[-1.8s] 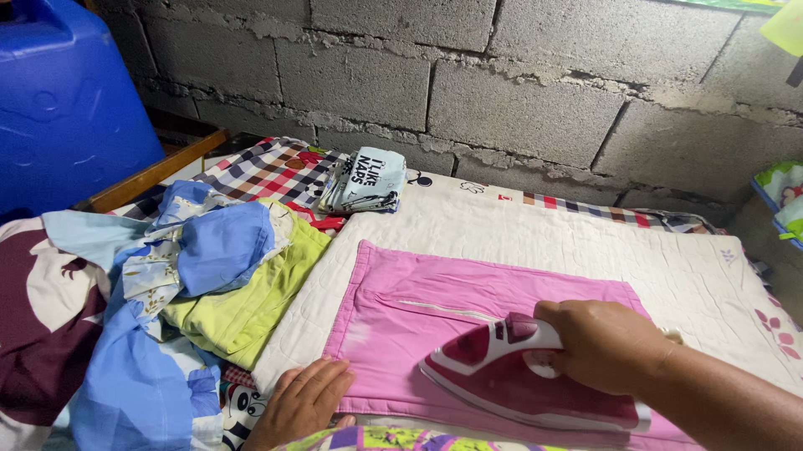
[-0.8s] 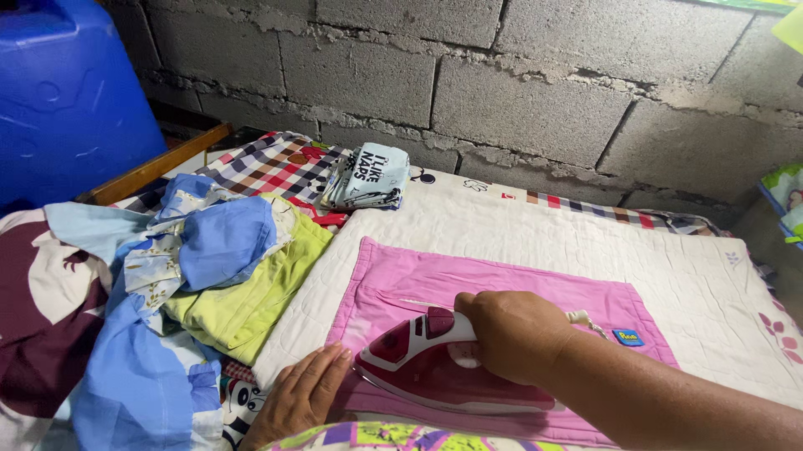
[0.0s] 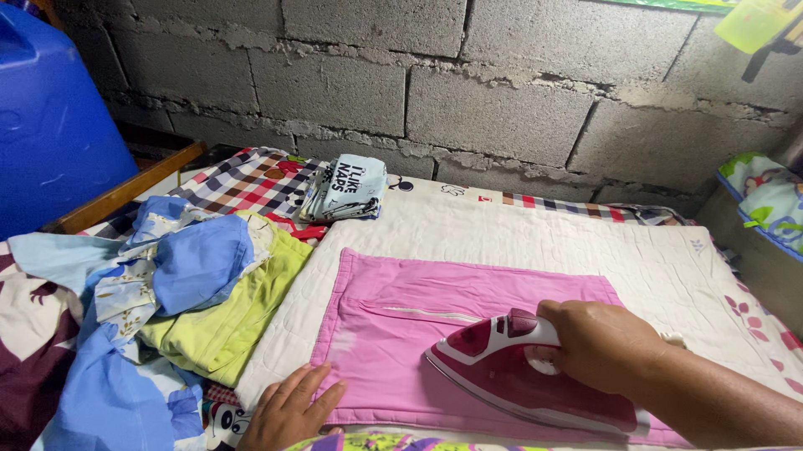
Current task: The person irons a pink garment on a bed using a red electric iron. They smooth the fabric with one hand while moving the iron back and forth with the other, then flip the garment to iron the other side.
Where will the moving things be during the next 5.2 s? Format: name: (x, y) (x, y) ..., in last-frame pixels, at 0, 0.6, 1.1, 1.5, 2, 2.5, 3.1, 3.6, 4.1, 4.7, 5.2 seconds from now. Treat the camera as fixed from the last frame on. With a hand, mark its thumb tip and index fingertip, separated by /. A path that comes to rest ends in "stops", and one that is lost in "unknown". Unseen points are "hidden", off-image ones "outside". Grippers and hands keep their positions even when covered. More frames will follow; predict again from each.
red and white electric iron: (529, 373) (503, 370) (444, 352) (431, 347) (483, 368) (548, 383) (515, 358) (517, 358) (600, 388) (588, 370) (597, 373)
left hand: (336, 426)/(340, 384) (339, 429)/(338, 381) (337, 430)/(335, 384) (336, 425)/(334, 385) (339, 424)/(336, 381) (396, 394)/(382, 347) (372, 400)/(360, 346) stops
right hand: (526, 358)/(543, 331) (504, 353)/(524, 328) (449, 330)/(466, 306) (442, 319)/(451, 300) (479, 344)/(501, 319) (551, 362)/(572, 343) (527, 329)/(535, 316) (519, 334)/(537, 316) (594, 359)/(618, 341) (594, 344)/(607, 326) (594, 344)/(615, 328)

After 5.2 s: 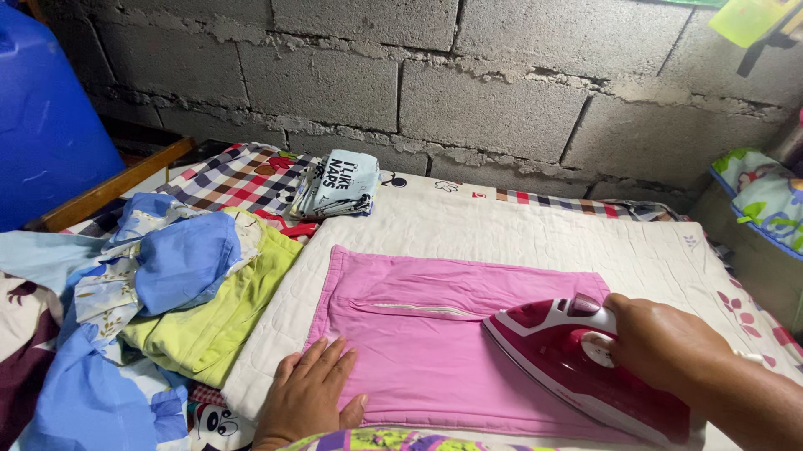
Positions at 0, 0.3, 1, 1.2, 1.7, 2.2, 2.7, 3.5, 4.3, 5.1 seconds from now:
red and white electric iron: (590, 367) (630, 381) (601, 376) (568, 365) (554, 358) (615, 369) (623, 376) (502, 363) (596, 372) (596, 380)
left hand: (361, 399)/(350, 346) (363, 397)/(351, 345) (363, 398)/(350, 346) (362, 397)/(350, 346) (362, 399)/(353, 346) (363, 398)/(353, 345) (362, 397)/(352, 345) (360, 398)/(350, 346) (362, 396)/(353, 343) (320, 358)/(306, 378)
right hand: (587, 338)/(608, 321) (631, 352)/(652, 333) (600, 354)/(620, 323) (563, 342)/(580, 309) (547, 335)/(567, 312) (610, 341)/(631, 321) (618, 353)/(637, 320) (500, 349)/(516, 319) (590, 347)/(605, 321) (590, 361)/(608, 320)

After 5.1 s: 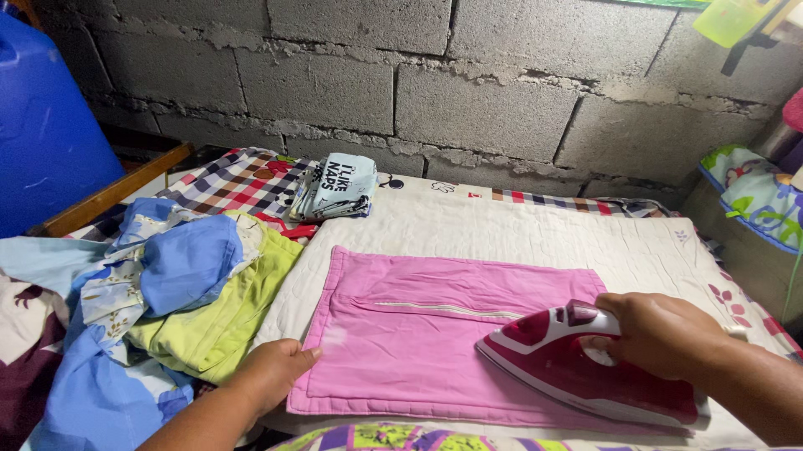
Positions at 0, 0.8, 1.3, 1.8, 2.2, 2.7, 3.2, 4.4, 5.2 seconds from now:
red and white electric iron: (587, 367) (505, 359) (573, 361) (640, 367) (608, 369) (521, 365) (541, 364) (569, 363) (504, 364)
right hand: (581, 348)/(598, 310) (501, 345)/(515, 321) (570, 342)/(581, 313) (639, 350)/(656, 312) (602, 352)/(613, 305) (522, 349)/(534, 325) (537, 347)/(549, 318) (564, 347)/(571, 312) (498, 349)/(513, 321)

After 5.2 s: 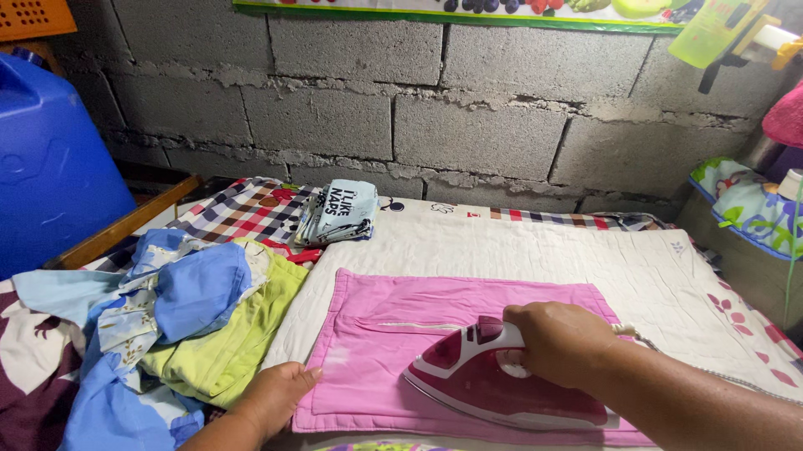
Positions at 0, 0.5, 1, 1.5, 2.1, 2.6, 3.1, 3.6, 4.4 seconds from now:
red and white electric iron: (507, 378) (585, 378) (614, 380) (605, 380) (535, 370) (551, 370) (617, 377) (612, 375) (542, 372)
left hand: (319, 372)/(309, 395) (320, 373)/(315, 394) (322, 373)/(313, 397) (320, 373)/(314, 394) (329, 420)/(320, 365) outside/(329, 396) outside/(333, 400) outside/(330, 400) (322, 442)/(328, 399)
right hand: (501, 364)/(514, 336) (575, 356)/(589, 324) (602, 358)/(620, 318) (595, 359)/(611, 323) (526, 352)/(540, 328) (541, 349)/(554, 323) (611, 357)/(619, 323) (604, 357)/(613, 319) (537, 359)/(542, 330)

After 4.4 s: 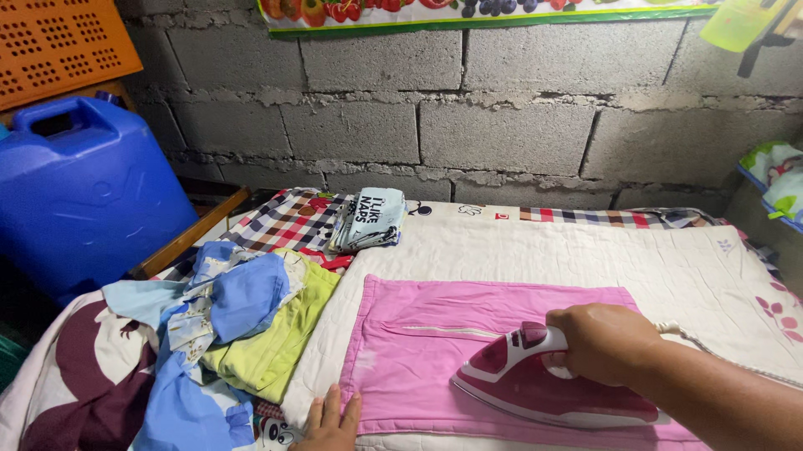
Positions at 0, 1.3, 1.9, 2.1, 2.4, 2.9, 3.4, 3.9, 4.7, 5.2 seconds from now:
red and white electric iron: (555, 380) (635, 386) (543, 384) (528, 384) (545, 383) (628, 382) (612, 380) (523, 376) (591, 376) (614, 380)
left hand: (350, 436)/(356, 397) (350, 449)/(352, 394) (335, 424)/(354, 396) (344, 437)/(352, 400) (360, 448)/(354, 397) outside/(354, 397) outside/(354, 397) outside/(351, 396) outside/(350, 396) outside/(347, 398)
right hand: (548, 366)/(557, 336) (626, 371)/(639, 330) (538, 370)/(548, 347) (524, 372)/(533, 348) (537, 369)/(550, 343) (618, 364)/(630, 331) (602, 365)/(614, 324) (515, 362)/(531, 340) (579, 355)/(594, 327) (599, 360)/(618, 318)

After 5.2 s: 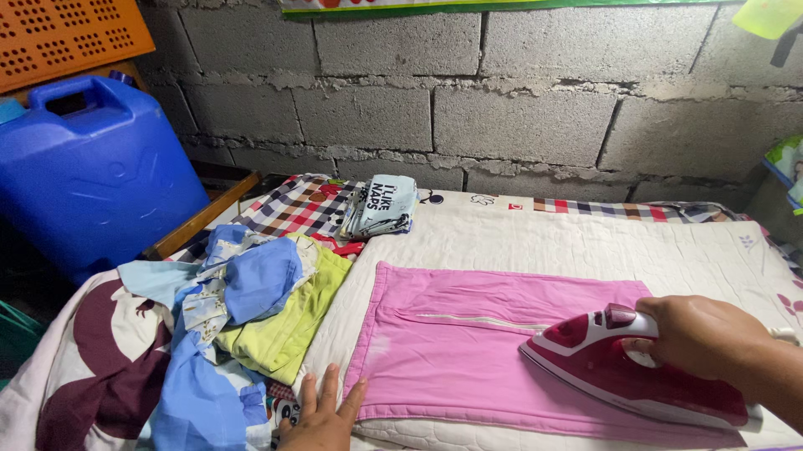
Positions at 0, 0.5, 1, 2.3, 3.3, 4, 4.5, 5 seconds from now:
red and white electric iron: (636, 371) (545, 359) (455, 347) (579, 358) (508, 352) (683, 370) (755, 360) (758, 355)
left hand: (359, 446)/(364, 382) outside/(364, 383) outside/(358, 378) (350, 443)/(359, 380) (346, 449)/(357, 379) outside/(357, 379) stops
right hand: (622, 350)/(642, 309) (537, 341)/(555, 321) (447, 329)/(461, 300) (568, 337)/(587, 311) (496, 334)/(511, 305) (670, 348)/(692, 331) (719, 358)/(742, 341) (697, 358)/(714, 334)

